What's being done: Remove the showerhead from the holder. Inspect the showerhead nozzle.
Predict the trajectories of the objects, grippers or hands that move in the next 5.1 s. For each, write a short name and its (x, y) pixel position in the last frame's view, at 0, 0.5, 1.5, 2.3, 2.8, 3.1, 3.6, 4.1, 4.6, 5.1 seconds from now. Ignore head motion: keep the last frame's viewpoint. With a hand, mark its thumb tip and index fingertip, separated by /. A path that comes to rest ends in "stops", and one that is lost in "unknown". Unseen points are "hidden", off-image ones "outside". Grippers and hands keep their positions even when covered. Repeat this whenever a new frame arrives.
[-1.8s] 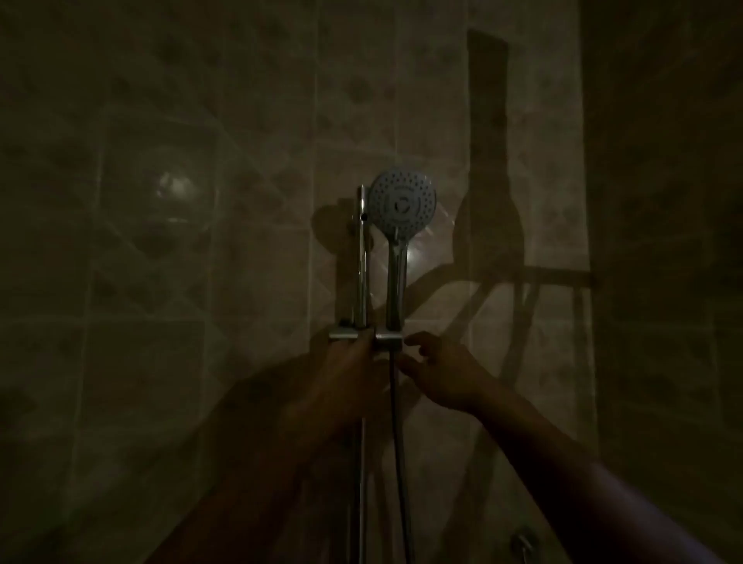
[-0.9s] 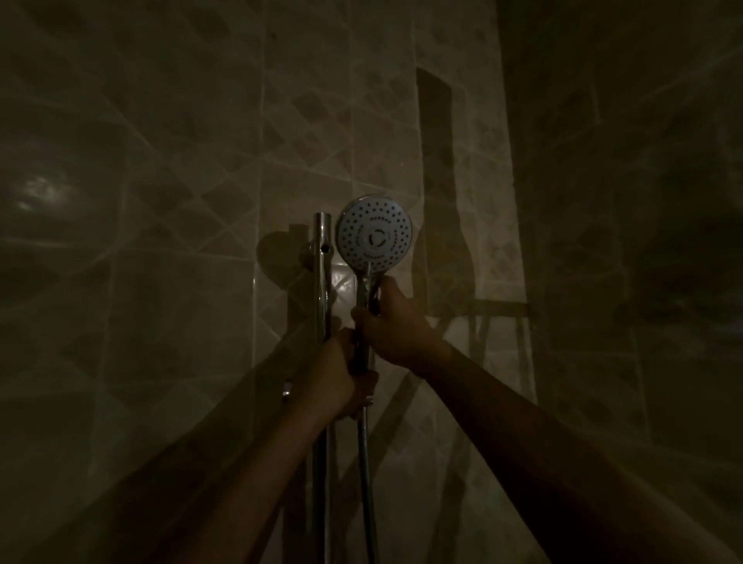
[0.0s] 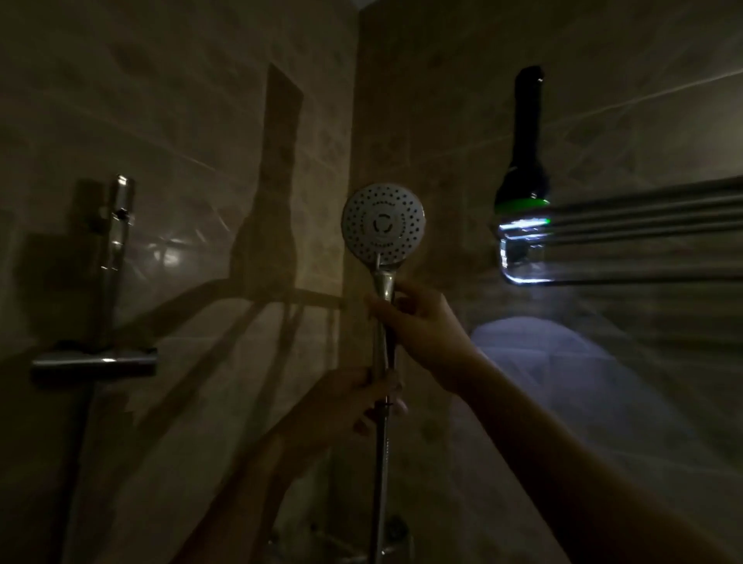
chrome handheld showerhead: (383, 254) (618, 466) outside outside outside outside outside outside outside outside
metal shower hose: (381, 488) outside outside outside outside outside outside outside outside outside
left hand: (404, 375)/(408, 392) outside outside outside outside outside outside outside outside outside
right hand: (371, 298)/(368, 298) (595, 502)/(587, 514) outside outside outside outside outside outside outside outside

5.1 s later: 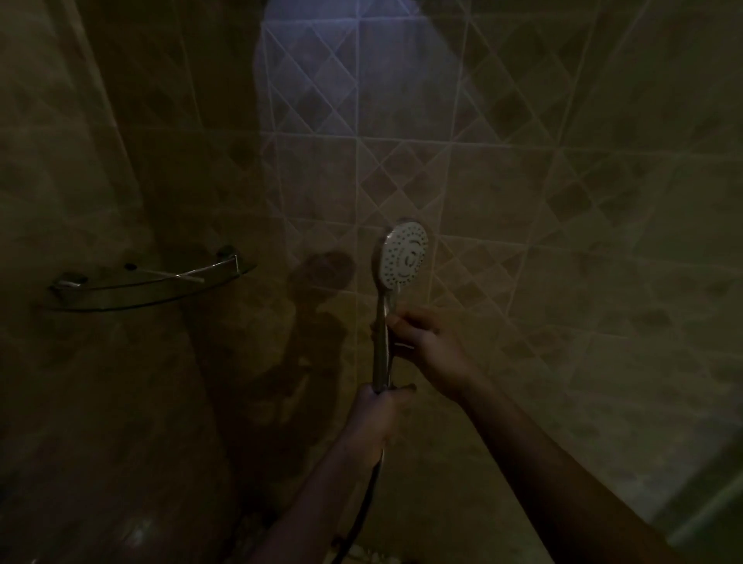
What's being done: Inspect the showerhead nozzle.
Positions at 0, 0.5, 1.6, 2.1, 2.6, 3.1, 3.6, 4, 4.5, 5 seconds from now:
right hand: (388, 321)/(380, 333) (388, 317)/(384, 327) (385, 310)/(386, 320) (381, 317)/(384, 322) (377, 322)/(394, 321) (383, 320)/(390, 308) (381, 327)/(387, 319) (379, 332)/(388, 327) (385, 336)/(379, 321) (380, 329)/(376, 324)

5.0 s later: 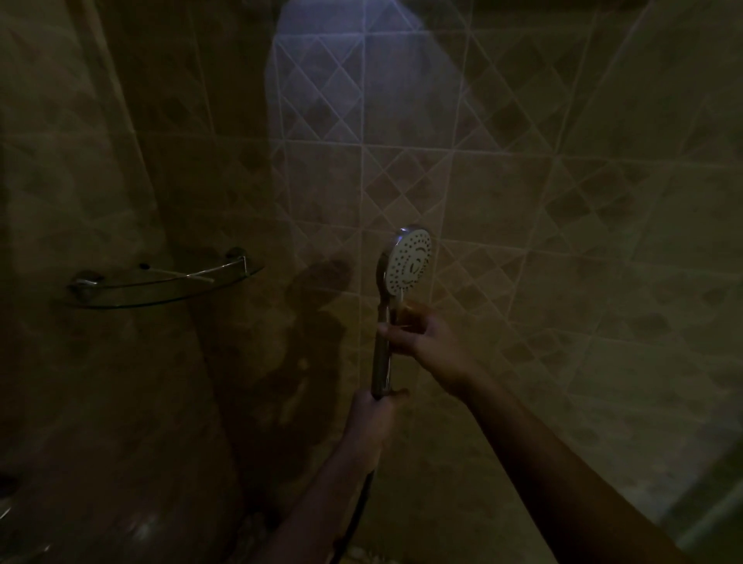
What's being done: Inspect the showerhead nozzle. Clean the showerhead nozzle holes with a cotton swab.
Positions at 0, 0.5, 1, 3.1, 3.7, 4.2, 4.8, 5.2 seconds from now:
chrome handheld showerhead: (396, 286) (377, 288) (385, 288) (406, 554) hidden hidden (111, 274) (79, 282)
metal shower hose: (360, 508) (367, 510) (346, 483) hidden hidden hidden hidden hidden
right hand: (381, 328)/(377, 323) (361, 325)/(375, 335) (380, 330)/(373, 308) outside unknown

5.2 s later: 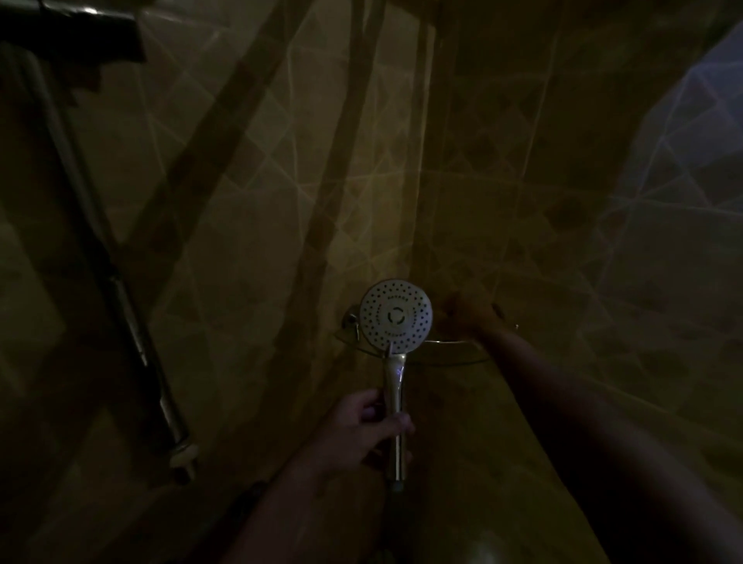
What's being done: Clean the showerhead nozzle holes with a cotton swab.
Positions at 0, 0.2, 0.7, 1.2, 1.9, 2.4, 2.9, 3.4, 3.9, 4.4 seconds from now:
chrome handheld showerhead: (396, 345) (393, 339) (447, 369) (616, 503) outside outside outside outside outside outside
white toothbrush with dark bristles: hidden hidden (487, 293) (697, 509) (709, 544) outside (703, 513) outside outside (716, 560)
left hand: (407, 420)/(404, 411) (405, 411)/(403, 400) (470, 447)/(450, 401) outside outside outside outside outside outside outside
right hand: (435, 315)/(444, 308) (446, 319)/(447, 315) (501, 306)/(482, 318) (716, 521)/(714, 542) (714, 543)/outside outside (710, 522)/(730, 560) outside outside outside

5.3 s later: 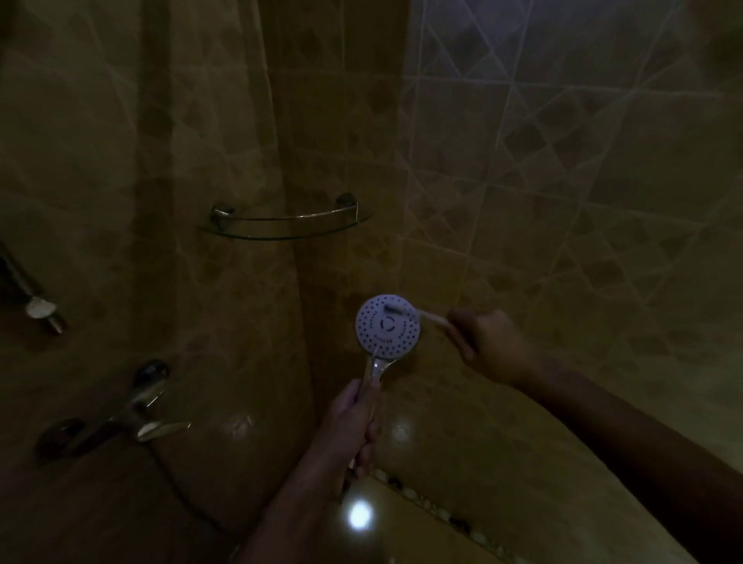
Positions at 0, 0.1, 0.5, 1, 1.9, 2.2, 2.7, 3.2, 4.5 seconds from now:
white toothbrush with dark bristles: (427, 315) (431, 308) (414, 355) (439, 305) (423, 340) (421, 347) (451, 312) (429, 363) (414, 355)
left hand: (376, 382)/(381, 405) (376, 382)/(384, 403) (370, 381)/(377, 396) (368, 378)/(376, 391) (371, 368)/(377, 385) (371, 365)/(377, 387) (371, 372)/(376, 391) (369, 382)/(378, 400) (370, 381)/(379, 388)
right hand: (441, 323)/(452, 335) (445, 320)/(453, 331) (431, 359)/(438, 368) (449, 313)/(457, 325) (435, 346)/(443, 359) (436, 353)/(445, 365) (466, 323)/(469, 337) (449, 372)/(457, 382) (435, 359)/(443, 369)

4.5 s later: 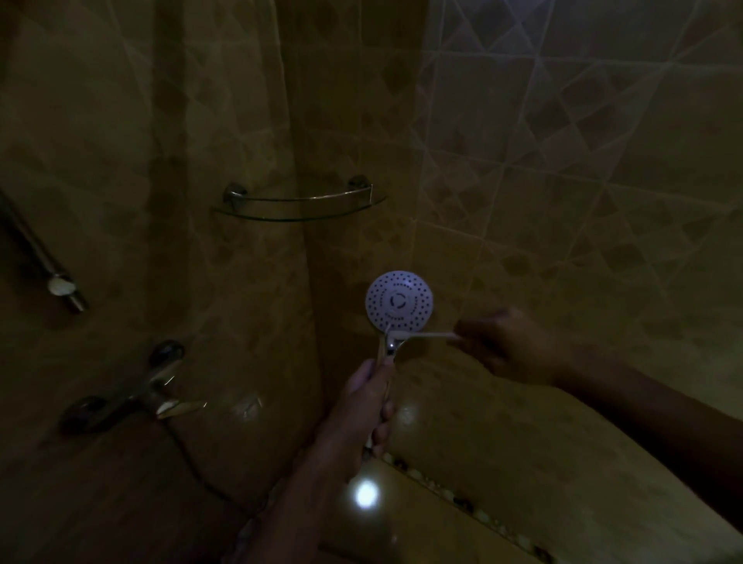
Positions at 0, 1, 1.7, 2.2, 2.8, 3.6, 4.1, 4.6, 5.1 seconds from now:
chrome handheld showerhead: (395, 326) (396, 324) (388, 323) (387, 321) (380, 323) (347, 313) (310, 292) (264, 246) (246, 242)
white toothbrush with dark bristles: (434, 335) (438, 319) (446, 281) (420, 321) (408, 316) (382, 261) (353, 263) (310, 168) (298, 189)
left hand: (390, 360)/(398, 367) (391, 359)/(401, 364) (386, 355)/(398, 372) (384, 354)/(393, 371) (375, 356)/(381, 373) (341, 341)/(345, 360) (306, 320)/(312, 335) (265, 273)/(270, 289) (244, 267)/(256, 282)
right hand: (456, 338)/(462, 348) (457, 327)/(463, 337) (459, 289)/(474, 307) (436, 326)/(445, 335) (424, 320)/(430, 328) (394, 271)/(401, 279) (365, 272)/(371, 279) (325, 172)/(325, 180) (309, 189)/(312, 190)

